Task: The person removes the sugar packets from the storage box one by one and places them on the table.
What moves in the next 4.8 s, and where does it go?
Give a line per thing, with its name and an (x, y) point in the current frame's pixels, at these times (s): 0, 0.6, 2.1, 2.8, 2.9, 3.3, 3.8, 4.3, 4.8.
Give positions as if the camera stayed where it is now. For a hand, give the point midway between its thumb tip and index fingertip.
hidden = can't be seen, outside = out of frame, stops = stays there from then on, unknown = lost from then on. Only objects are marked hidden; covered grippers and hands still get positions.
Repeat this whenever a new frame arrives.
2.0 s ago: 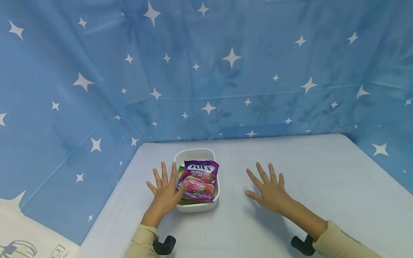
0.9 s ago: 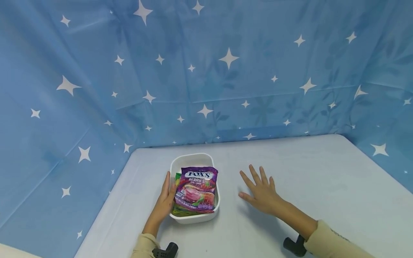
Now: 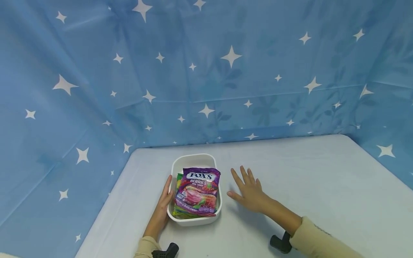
purple Fox's Berries candy packet: (199, 191) (199, 191) (197, 191) (194, 189) (194, 189) (192, 189) (189, 190) (191, 190) (204, 185)
right hand: (233, 181) (224, 180) (211, 178) (205, 175) (204, 174) (199, 175) (197, 174) (201, 174) (216, 169)

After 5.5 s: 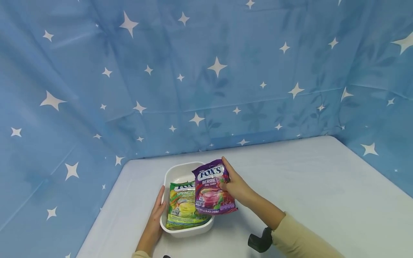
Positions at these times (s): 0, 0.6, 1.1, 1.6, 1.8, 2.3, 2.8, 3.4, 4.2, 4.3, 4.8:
purple Fox's Berries candy packet: (210, 186) (222, 180) (226, 178) (229, 178) (230, 178) (235, 180) (236, 181) (237, 182) (237, 184) stops

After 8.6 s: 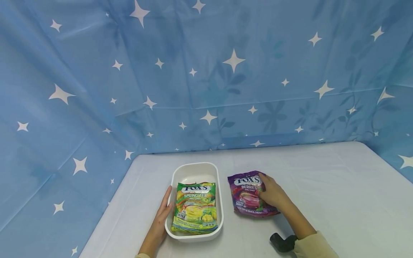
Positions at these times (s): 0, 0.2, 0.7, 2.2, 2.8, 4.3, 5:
right hand: (263, 185) (264, 185) (264, 183) (238, 181) (224, 182) (201, 188) (208, 186)

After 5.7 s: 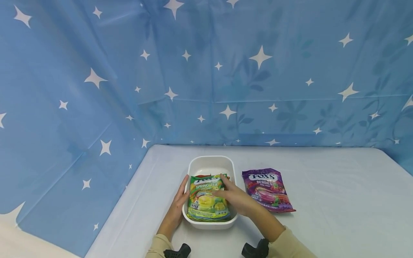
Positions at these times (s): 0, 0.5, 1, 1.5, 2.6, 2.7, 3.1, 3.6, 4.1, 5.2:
green Fox's Spring Tea candy packet: (208, 197) (209, 195) (209, 194) (209, 195) (213, 193) (217, 190) (235, 184) (263, 177) (292, 176) (316, 189)
right hand: (220, 184) (219, 185) (221, 187) (223, 186) (230, 183) (233, 181) (252, 173) (280, 166) (310, 166) (337, 181)

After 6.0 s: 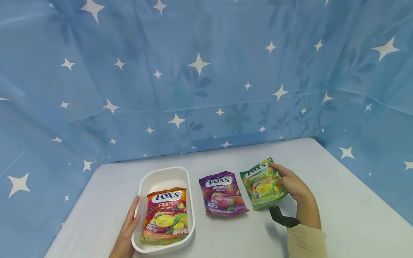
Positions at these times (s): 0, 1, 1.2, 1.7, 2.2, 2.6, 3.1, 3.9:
right hand: (277, 174) (281, 177) (281, 178) (282, 179) (283, 179) (283, 179) (284, 181) (273, 173)

